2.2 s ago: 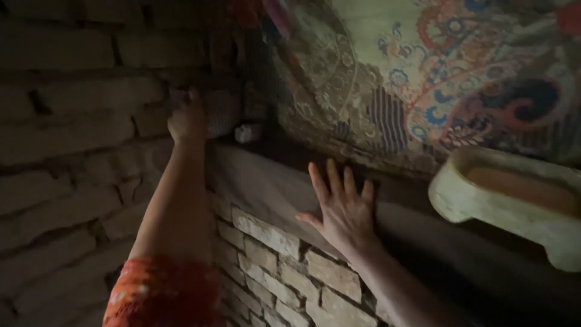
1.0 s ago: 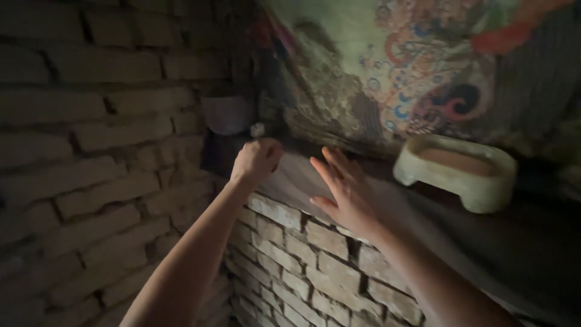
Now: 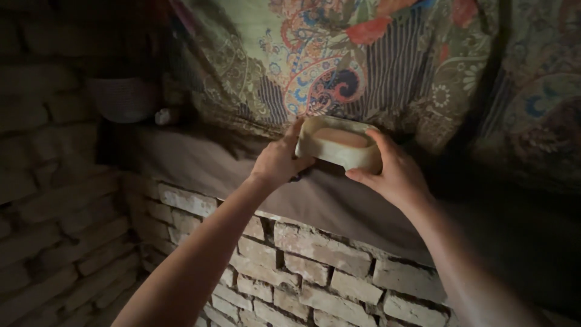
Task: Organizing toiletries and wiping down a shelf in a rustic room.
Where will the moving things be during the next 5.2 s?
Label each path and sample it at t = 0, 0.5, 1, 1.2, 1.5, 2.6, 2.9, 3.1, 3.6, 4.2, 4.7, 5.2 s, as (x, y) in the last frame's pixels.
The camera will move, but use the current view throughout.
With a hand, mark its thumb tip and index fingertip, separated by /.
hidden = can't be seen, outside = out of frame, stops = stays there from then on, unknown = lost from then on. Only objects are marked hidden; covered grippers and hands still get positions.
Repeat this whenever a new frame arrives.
cream plastic soap dish with soap: (340, 144) (331, 138) (275, 128) (274, 131) (272, 140) (208, 112) (208, 123) (211, 123) (209, 125) (212, 123) (206, 122) (206, 122)
small blue-grey wiping rag: (295, 177) (267, 170) (234, 163) (231, 163) (222, 164) (170, 144) (177, 151) hidden hidden hidden hidden (296, 152)
left hand: (312, 161)/(299, 118) (303, 156)/(295, 119) (256, 149)/(243, 102) (251, 152)/(242, 117) (239, 153)/(236, 122) (186, 128)/(174, 105) (186, 137)/(180, 117) (187, 141)/(178, 118) (200, 142)/(185, 105) (197, 133)/(186, 109) (249, 127)/(253, 123) (313, 137)/(319, 139)
right hand: (348, 174)/(370, 129) (342, 168)/(366, 139) (289, 158)/(313, 129) (289, 157)/(311, 129) (318, 113)/(321, 85) (310, 147)/(324, 144) (312, 146)/(322, 140) (314, 148)/(323, 135) (318, 149)/(325, 139) (319, 149)/(325, 142) (344, 139)/(328, 129) (353, 144)/(340, 139)

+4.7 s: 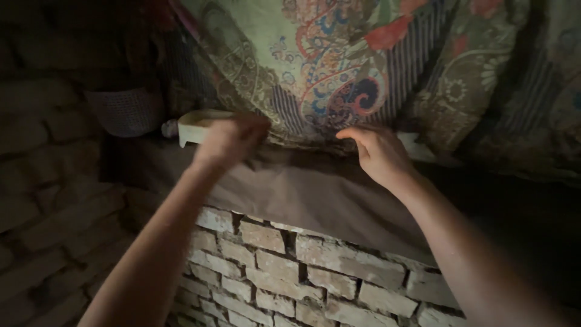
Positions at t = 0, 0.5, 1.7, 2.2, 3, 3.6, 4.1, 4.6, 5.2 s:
small blue-grey wiping rag: hidden (306, 157) hidden (285, 146) (289, 136) (291, 137) (305, 143) (322, 149) hidden
left hand: (256, 134)/(260, 129) (323, 141)/(329, 142) (315, 143)/(311, 136) (306, 133)/(303, 130) (284, 142)/(288, 130) (293, 146)/(291, 139) (304, 148)/(304, 140) (312, 152)/(319, 148) (308, 157)/(317, 150)
right hand: (359, 142)/(341, 132) (367, 146)/(353, 142) (357, 139)/(360, 137) (346, 157)/(343, 144) (365, 177)/(366, 135) (367, 176)/(365, 136) (363, 173)/(363, 135) (363, 170)/(363, 137) (443, 163)/(433, 148)

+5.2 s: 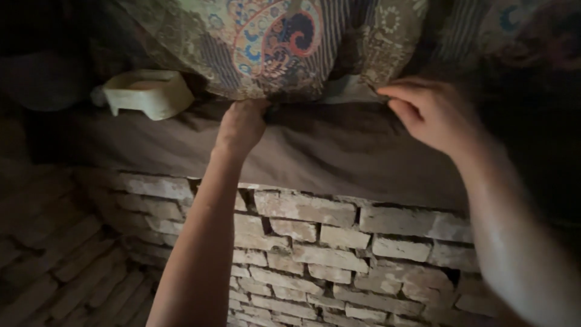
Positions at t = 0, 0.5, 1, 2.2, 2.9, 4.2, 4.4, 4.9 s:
small blue-grey wiping rag: hidden hidden hidden hidden hidden (288, 114) (290, 109) (306, 123)
left hand: (259, 114)/(267, 104) (264, 112)/(268, 106) (304, 118)/(302, 113) (359, 114)/(359, 107) (382, 119)/(390, 117) (334, 100)/(336, 95) (334, 100)/(335, 98) (358, 101)/(347, 88)
right hand: (390, 101)/(379, 87) (399, 117)/(396, 96) (401, 118)/(398, 98) (408, 111)/(403, 95) (410, 109)/(407, 94) (403, 110)/(398, 113) (402, 111)/(401, 110) (402, 110)/(392, 103)

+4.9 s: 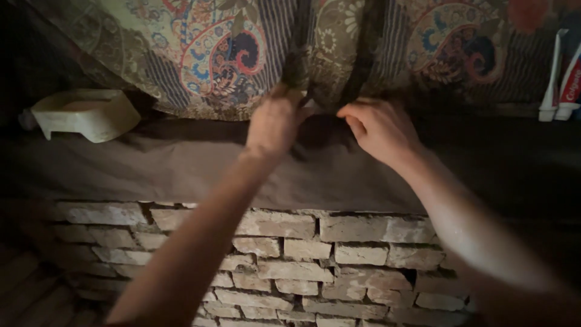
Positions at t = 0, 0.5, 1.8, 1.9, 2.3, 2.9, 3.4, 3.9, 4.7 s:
small blue-grey wiping rag: (261, 134) (282, 152) (319, 138) (317, 137) (316, 136) (317, 139) (281, 131) (285, 130) (290, 128)
left hand: (310, 111)/(299, 98) (346, 146)/(341, 123) (338, 163)/(350, 132) (336, 163)/(349, 132) (339, 161)/(349, 130) (329, 169)/(341, 139) (303, 160)/(310, 125) (304, 139)/(310, 118) (273, 124)/(288, 111)
right hand: (350, 119)/(341, 112) (363, 126)/(350, 119) (359, 120)/(353, 101) (354, 119)/(351, 101) (355, 144)/(355, 125) (357, 141)/(359, 124) stops

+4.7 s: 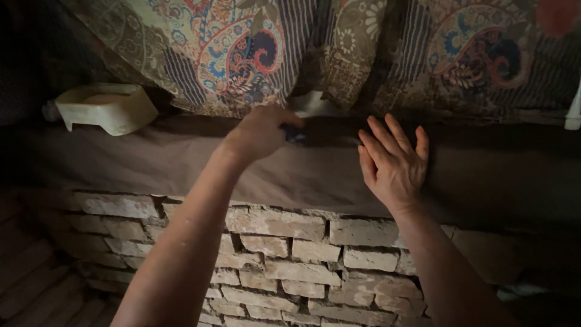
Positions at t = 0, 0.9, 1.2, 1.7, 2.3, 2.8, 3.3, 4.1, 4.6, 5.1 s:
small blue-grey wiping rag: (293, 134) (314, 128) (317, 133) (323, 143) (284, 141) (296, 148) (247, 137) (276, 141) (295, 144) (268, 139)
left hand: (277, 129)/(292, 117) (299, 124)/(321, 117) (302, 132)/(322, 123) (303, 141)/(330, 128) (302, 171)/(311, 142) (317, 176)/(326, 150) (249, 159)/(257, 127) (247, 159)/(255, 131) (310, 174)/(318, 149) (281, 166)/(290, 136)

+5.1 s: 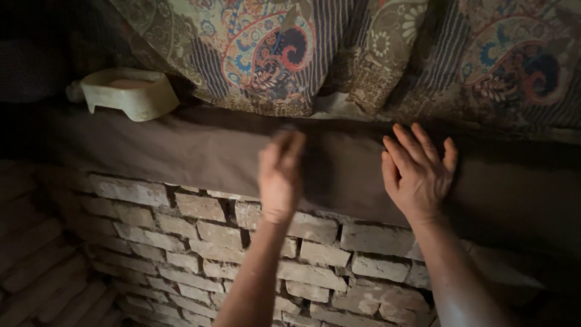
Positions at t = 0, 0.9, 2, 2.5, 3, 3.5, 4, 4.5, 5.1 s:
small blue-grey wiping rag: (284, 136) (314, 158) (354, 195) (390, 189) (501, 202) (527, 171) (478, 155) (479, 143) (459, 144)
left hand: (295, 165)/(308, 134) (309, 187)/(324, 167) (350, 218)/(365, 203) (372, 221)/(397, 188) (454, 241)/(477, 184) (427, 181)/(414, 140) stops
right hand: (385, 152)/(388, 139) (386, 150)/(389, 139) (389, 149)/(393, 140) (417, 178)/(418, 152) (509, 200)/(519, 171) (511, 174)/(521, 151) (483, 165)/(479, 143) (487, 147)/(482, 131) (462, 145)/(456, 130)

